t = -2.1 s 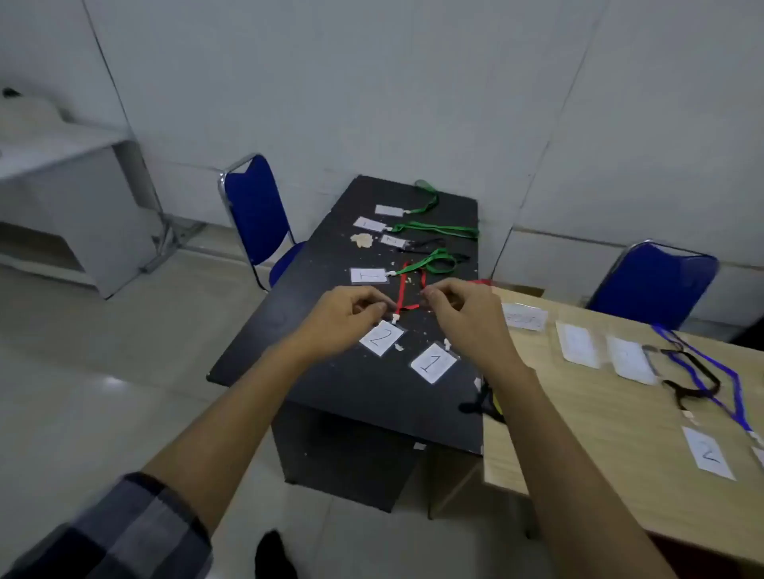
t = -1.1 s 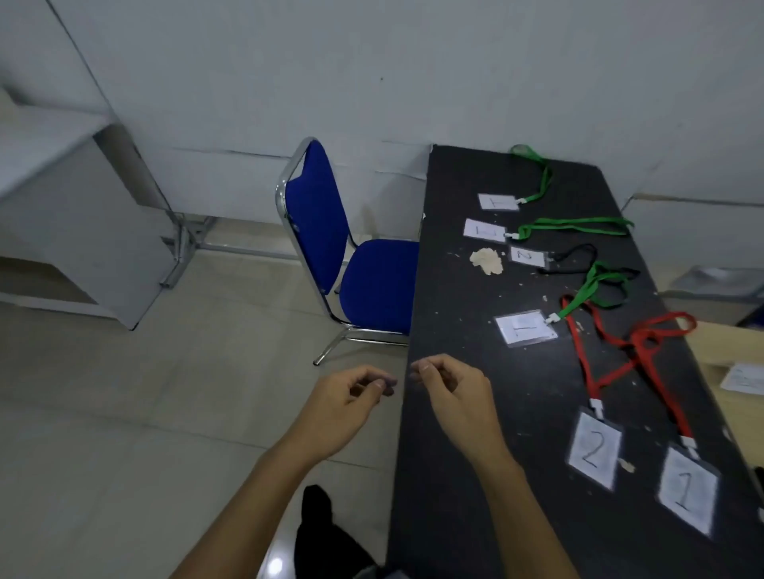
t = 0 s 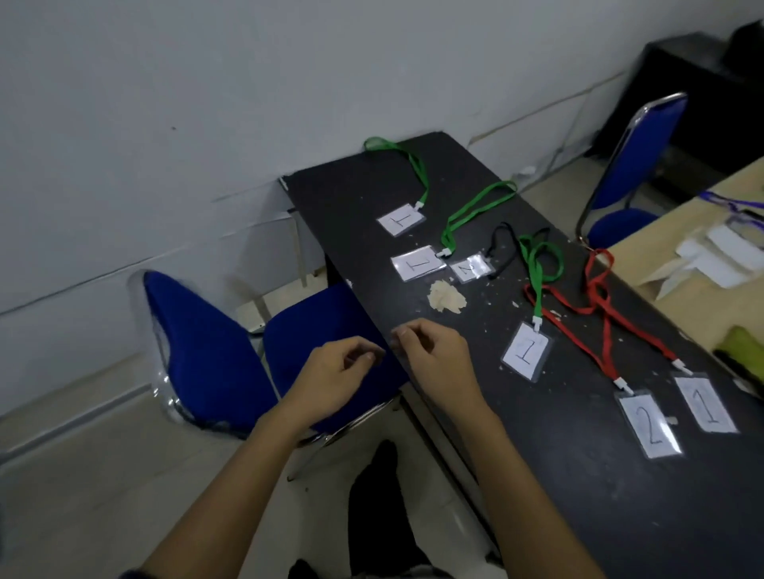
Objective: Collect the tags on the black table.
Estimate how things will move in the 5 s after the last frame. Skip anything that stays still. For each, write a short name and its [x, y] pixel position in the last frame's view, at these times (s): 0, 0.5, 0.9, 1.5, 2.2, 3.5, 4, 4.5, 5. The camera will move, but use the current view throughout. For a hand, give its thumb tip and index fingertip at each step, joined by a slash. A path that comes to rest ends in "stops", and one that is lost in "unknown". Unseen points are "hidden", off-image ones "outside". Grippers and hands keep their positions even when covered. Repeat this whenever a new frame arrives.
tag 1 with green lanyard: [401, 220] [401, 220] [401, 220] [399, 235] [394, 215] [385, 230] [412, 277] [413, 282] [417, 294]
tag 1 with green lanyard: [418, 263] [418, 263] [418, 263] [418, 263] [418, 263] [427, 227] [423, 233] [426, 244] [431, 261]
left hand: [372, 352]/[387, 351] [402, 272]/[412, 272] [404, 225]/[411, 226] [393, 200]/[399, 200] [392, 182]/[416, 197] [384, 197]/[394, 212] [415, 219]/[442, 229] [411, 226]/[441, 236] [424, 234]/[449, 252]
right hand: [405, 331]/[393, 338] [426, 263]/[419, 266] [415, 218]/[410, 223] [408, 200]/[419, 203] [411, 175]/[416, 176] [435, 204]/[435, 195] [431, 194]/[432, 187] [437, 209]/[443, 207] [455, 226]/[456, 226]

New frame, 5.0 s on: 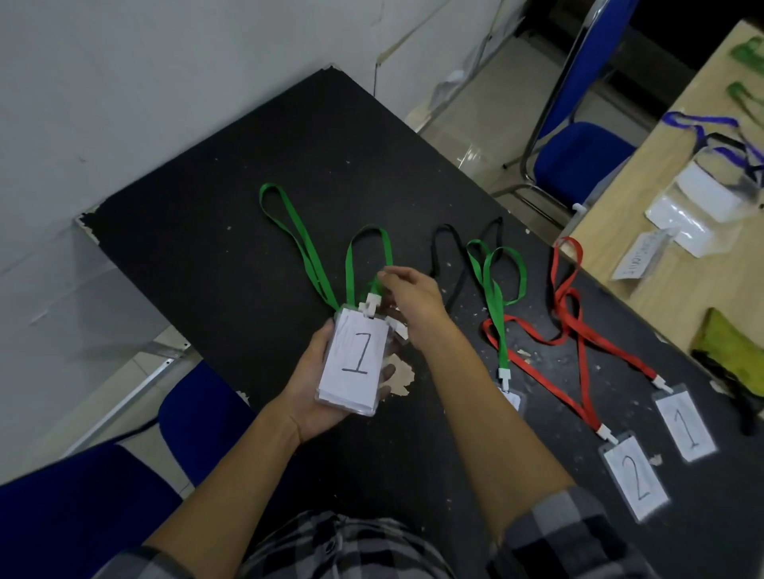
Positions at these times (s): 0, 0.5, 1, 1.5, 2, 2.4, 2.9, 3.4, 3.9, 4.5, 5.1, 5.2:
tag 1 with green lanyard: [345, 405] [354, 384] [334, 371] hidden hidden hidden hidden hidden hidden hidden hidden hidden
tag 1 with green lanyard: [355, 358] [361, 338] [336, 329] [369, 413] [371, 430] [379, 432] [395, 454] hidden hidden hidden hidden hidden
small tag 2 with black lanyard: [399, 327] [408, 300] [420, 302] [403, 519] [409, 535] [450, 473] [502, 502] outside hidden hidden hidden hidden
tag 1 with green lanyard: [512, 402] [512, 402] [512, 402] [512, 402] [512, 402] [512, 402] [519, 458] [564, 526] [533, 547] [583, 560] outside outside
tag 2 with red lanyard: [635, 478] [635, 478] [635, 478] [635, 478] [635, 478] [635, 478] [635, 478] [635, 478] [635, 478] [635, 478] [615, 514] [612, 520]
left hand: [334, 320]/[379, 333] [341, 305]/[382, 316] [319, 293]/[358, 306] [363, 340]/[413, 358] [377, 374]/[400, 380] [393, 393]/[405, 401] [404, 403]/[413, 400] [429, 400]/[439, 401] [443, 426]/[463, 428] [490, 454]/[505, 458] [509, 490]/[527, 494] [510, 501]/[526, 502]
right hand: [380, 278]/[381, 272] [426, 282]/[444, 276] [432, 267]/[437, 252] [382, 314]/[387, 297] [395, 339]/[409, 327] [481, 361]/[489, 358] [500, 376]/[507, 375] [517, 374]/[520, 358] [490, 392]/[493, 378] [573, 416]/[580, 401] [611, 449]/[616, 453] [624, 465]/[628, 473]

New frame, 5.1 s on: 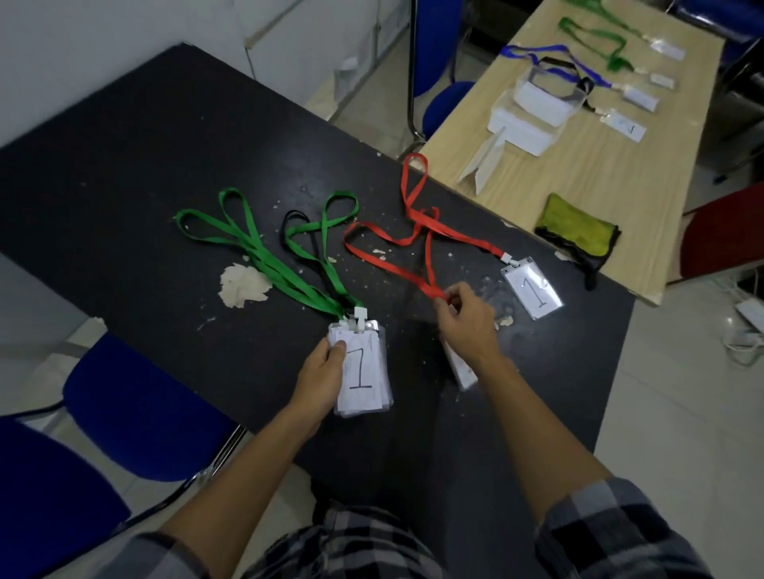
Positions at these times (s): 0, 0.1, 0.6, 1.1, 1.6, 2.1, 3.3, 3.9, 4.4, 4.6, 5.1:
tag 1 with green lanyard: [361, 369] [358, 387] [430, 532] hidden hidden hidden hidden hidden hidden hidden hidden
tag 2 with red lanyard: [461, 362] [448, 360] [446, 447] [525, 451] [581, 431] [553, 358] hidden hidden hidden hidden hidden
tag 1 with red lanyard: [532, 288] [532, 288] [532, 288] [532, 288] [532, 288] [532, 292] [583, 264] [531, 182] [537, 100] [516, 242] [524, 309]
left hand: [340, 342]/[354, 339] [337, 347]/[351, 345] [389, 407]/[408, 397] [484, 411]/[503, 409] [529, 414]/[549, 410] [514, 353]/[522, 346] [545, 264]/[556, 253] [469, 179]/[477, 184] [466, 70]/[468, 88] [463, 240]/[471, 242] [489, 329]/[474, 316]
right hand: [439, 299]/[444, 303] [438, 301]/[443, 308] [423, 345]/[434, 356] [495, 346]/[499, 353] [570, 351]/[558, 344] [522, 264]/[520, 260] [533, 218]/[529, 216] [508, 146]/[503, 168] [496, 94]/[480, 81] [499, 230]/[477, 229] [506, 287]/[492, 291]

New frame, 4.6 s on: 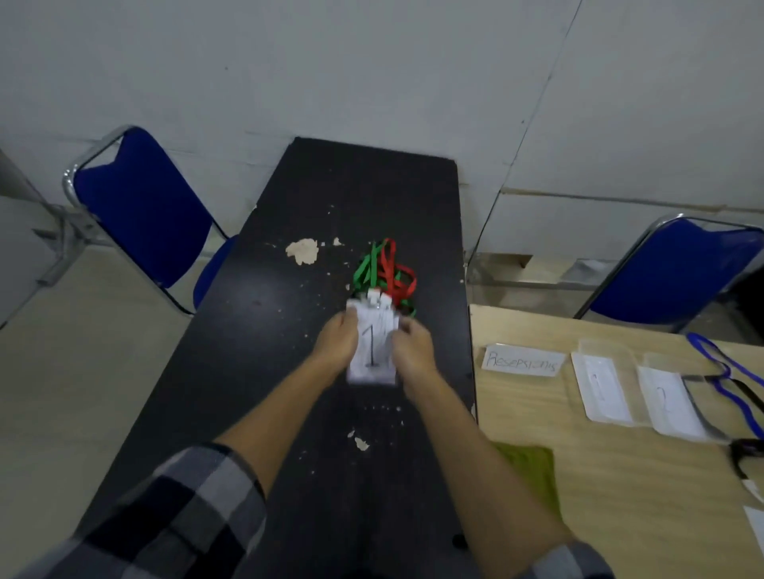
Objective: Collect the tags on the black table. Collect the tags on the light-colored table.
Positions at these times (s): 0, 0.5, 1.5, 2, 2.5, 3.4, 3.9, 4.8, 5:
tag 1 with red lanyard: [372, 344] [363, 433] stops
left hand: [351, 306]/[369, 326] [338, 419]/[347, 403] outside outside outside outside outside outside outside
right hand: [394, 344]/[381, 325] [385, 416]/[379, 409] outside outside outside outside outside outside outside

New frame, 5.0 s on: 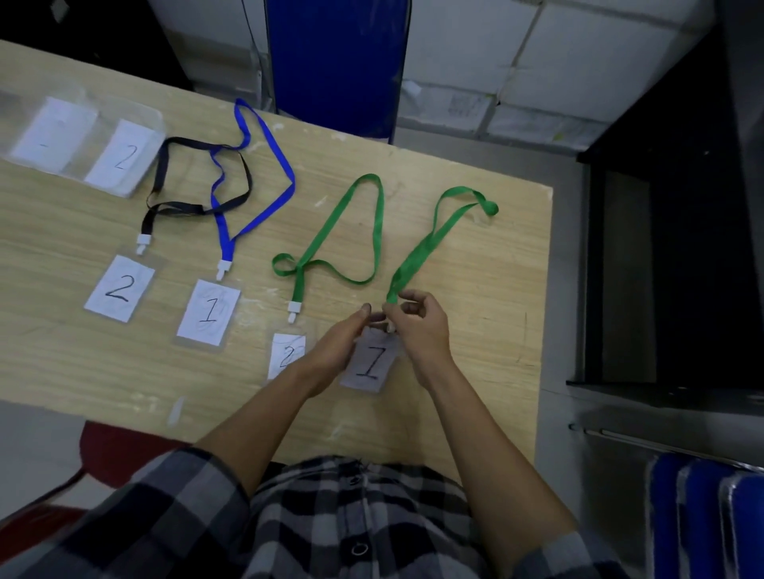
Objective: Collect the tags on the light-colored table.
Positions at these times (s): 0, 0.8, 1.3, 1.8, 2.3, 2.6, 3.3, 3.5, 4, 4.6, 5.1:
tag 1 with green lanyard: [371, 361] [256, 301] [255, 308] [269, 333] hidden hidden hidden hidden hidden hidden hidden
tag 2 with green lanyard: [286, 355] [286, 360] [302, 360] [280, 346] [244, 370] [226, 373] [215, 361] [213, 352] hidden hidden hidden
tag 1 with blue lanyard: [208, 313] [208, 313] [208, 313] [208, 313] [208, 313] [224, 309] [245, 278] [242, 316] [205, 338] [204, 344] [217, 336]
large tag 2 with black lanyard: [119, 288] [119, 288] [119, 288] [119, 288] [119, 288] [119, 288] [119, 288] [119, 288] [119, 288] [152, 297] [184, 271]
left hand: [368, 306]/[388, 318] [231, 259]/[272, 275] [234, 269]/[268, 278] [251, 302]/[287, 312] [222, 328]/[226, 356] [212, 332]/[207, 347] [195, 318]/[214, 319] [196, 297]/[222, 304] [174, 301]/[187, 329] [170, 316]/[178, 342] [183, 313]/[196, 324]
right hand: [386, 306]/[400, 297] [298, 312]/[299, 298] [318, 299]/[319, 295] [294, 268]/[299, 262] [210, 266]/[239, 273] [204, 261]/[228, 265] [251, 225]/[256, 216] [246, 262]/[251, 253] [172, 260]/[181, 249] [144, 242]/[158, 238] [197, 216]/[209, 206]

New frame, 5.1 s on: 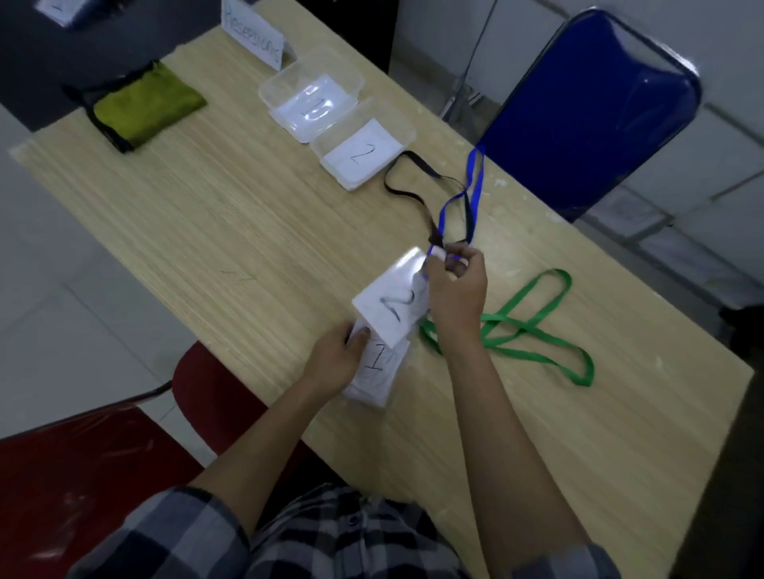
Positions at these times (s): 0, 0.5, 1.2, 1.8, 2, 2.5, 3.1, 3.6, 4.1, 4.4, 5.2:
tag 1 with blue lanyard: [377, 362] [421, 380] hidden hidden hidden hidden hidden hidden hidden hidden hidden
large tag 2 with black lanyard: [395, 298] [457, 402] [518, 434] [144, 522] outside outside outside outside outside outside [96, 9]
left hand: [364, 329]/[369, 344] [437, 349]/[451, 349] [494, 360]/[523, 390] outside/[76, 502] outside outside outside outside outside outside outside
right hand: [433, 256]/[446, 251] [491, 342]/[495, 312] [603, 339]/[560, 299] [209, 427]/[168, 429] outside outside outside outside outside outside outside

